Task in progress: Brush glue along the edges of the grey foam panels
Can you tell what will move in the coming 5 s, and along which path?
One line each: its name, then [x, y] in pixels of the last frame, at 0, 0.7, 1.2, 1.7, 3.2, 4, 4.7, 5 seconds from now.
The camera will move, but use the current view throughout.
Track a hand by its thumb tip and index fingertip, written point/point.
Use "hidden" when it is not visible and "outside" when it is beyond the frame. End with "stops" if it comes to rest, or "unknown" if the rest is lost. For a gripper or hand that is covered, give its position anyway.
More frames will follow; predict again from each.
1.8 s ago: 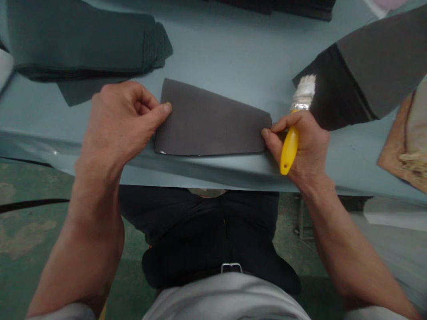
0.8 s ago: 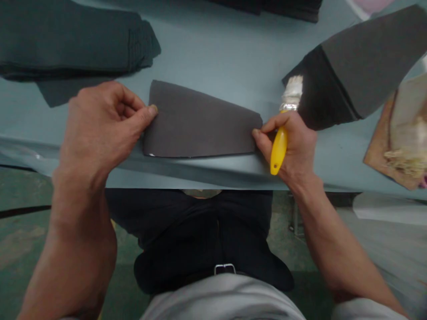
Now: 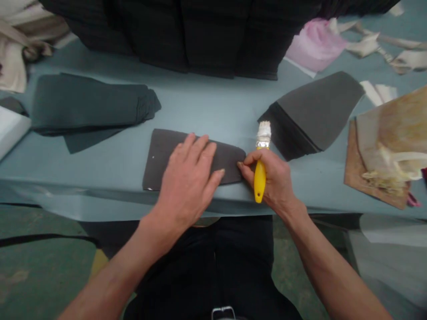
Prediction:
yellow-handled glue brush: [262, 162] [261, 162] [278, 168] [238, 147] [231, 146] stops
left hand: [218, 168]/[213, 146] [225, 167]/[218, 140] [227, 167]/[218, 141] [221, 167]/[217, 142] [168, 197]/[150, 164] [157, 179]/[138, 142] [142, 210]/[143, 183] [147, 200]/[150, 179]
right hand: [241, 164]/[246, 168] [241, 163]/[245, 168] [246, 163]/[255, 167] [218, 144]/[223, 147] [212, 153]/[213, 151] stops

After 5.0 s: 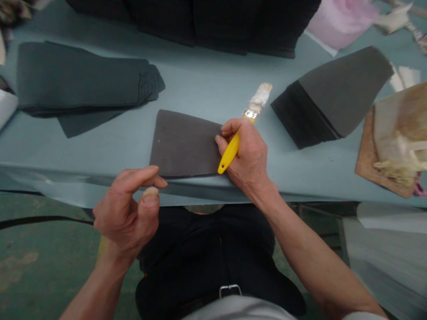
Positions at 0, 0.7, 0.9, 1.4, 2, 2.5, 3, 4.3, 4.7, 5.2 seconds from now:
yellow-handled glue brush: [244, 128] [241, 130] [242, 131] [240, 130] [242, 131] [241, 131] [238, 135] [193, 140] [206, 140] [239, 147]
left hand: [155, 188]/[156, 166] [171, 170]/[166, 139] [170, 170]/[164, 143] [148, 172]/[135, 148] [230, 200]/[214, 160] [215, 192]/[194, 154] [214, 158]/[204, 129] [177, 145]/[179, 115] [189, 143]/[182, 109] [186, 138]/[179, 116]
right hand: [222, 140]/[221, 134] [220, 139]/[219, 135] [221, 138]/[219, 135] [221, 138]/[218, 134] [221, 139]/[220, 136] [219, 140]/[218, 136] [224, 139]/[216, 137] [183, 145]/[175, 137] [191, 147]/[190, 134] [224, 154]/[224, 141]

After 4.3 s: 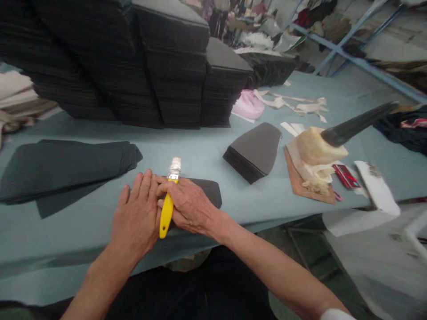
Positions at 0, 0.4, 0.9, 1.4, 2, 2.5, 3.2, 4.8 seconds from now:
yellow-handled glue brush: [169, 197] [180, 195] [208, 194] [216, 200] [218, 198] [174, 207] [106, 174] [232, 186]
dark green fabric piece: [67, 166] [67, 166] [67, 166] [67, 166] [78, 166] [90, 197] [64, 206] [178, 201]
left hand: [157, 203]/[158, 177] [167, 200]/[160, 174] [165, 195]/[158, 177] [102, 177]/[88, 166] [82, 166]/[93, 169] [83, 209]/[99, 198] [49, 248]/[124, 233] [144, 215]/[133, 226]
right hand: [162, 203]/[155, 199] [169, 203]/[167, 192] [198, 202]/[196, 192] [201, 207]/[202, 200] [203, 204]/[204, 198] [143, 211]/[152, 200] [78, 181]/[88, 178] [216, 193]/[222, 189]

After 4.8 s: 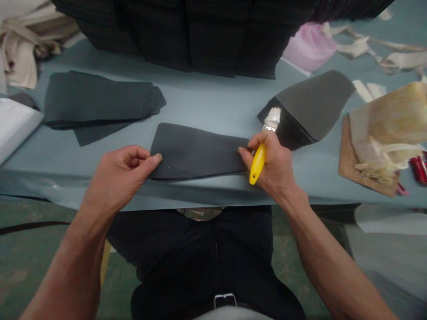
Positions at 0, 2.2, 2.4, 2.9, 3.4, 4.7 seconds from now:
yellow-handled glue brush: [264, 146] [271, 148] [273, 151] [271, 159] [270, 156] [274, 169]
left hand: [163, 158]/[153, 167] [155, 159]/[143, 166] [157, 161]/[145, 161] [161, 177]/[151, 159] [163, 173]/[154, 159] [150, 183]/[138, 170]
right hand: [242, 151]/[250, 148] [248, 152]/[256, 156] [245, 154]/[256, 158] [238, 174]/[254, 161] [237, 170]/[252, 160] [246, 179]/[257, 175]

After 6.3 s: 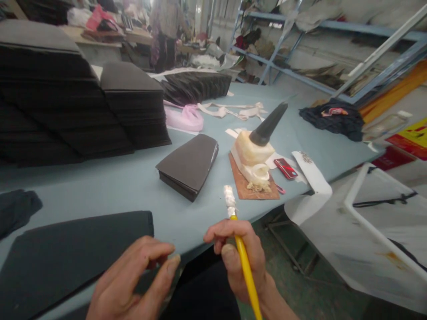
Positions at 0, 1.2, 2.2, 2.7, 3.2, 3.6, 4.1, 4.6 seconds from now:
yellow-handled glue brush: [241, 249] [249, 144] [242, 179] [243, 192] [243, 190] [239, 197] [246, 187] [237, 185]
left hand: [172, 260]/[172, 260] [197, 165]/[199, 168] [192, 171]/[199, 168] [192, 168]/[200, 168] [192, 172]/[201, 169] stops
right hand: [221, 247]/[216, 238] [246, 133]/[239, 142] [236, 167]/[230, 178] [231, 184]/[226, 190] [230, 183]/[225, 188] [224, 189]/[219, 195] [238, 176]/[231, 186] [231, 175]/[225, 185]

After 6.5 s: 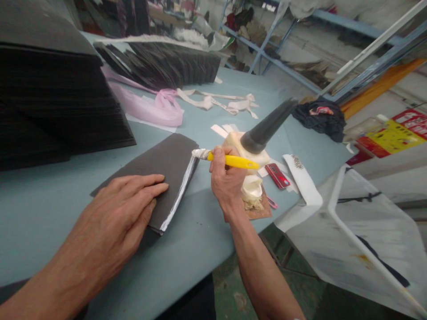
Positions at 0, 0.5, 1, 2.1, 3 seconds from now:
yellow-handled glue brush: [225, 159] [224, 149] [207, 150] [128, 167] [111, 181]
left hand: [156, 204]/[169, 191] [156, 203]/[170, 190] [150, 203]/[171, 189] [175, 207]/[182, 186] [171, 211]/[175, 188]
right hand: [217, 147]/[213, 158] [217, 137]/[213, 148] [197, 131]/[194, 147] [106, 156]/[118, 175] [88, 168]/[101, 188]

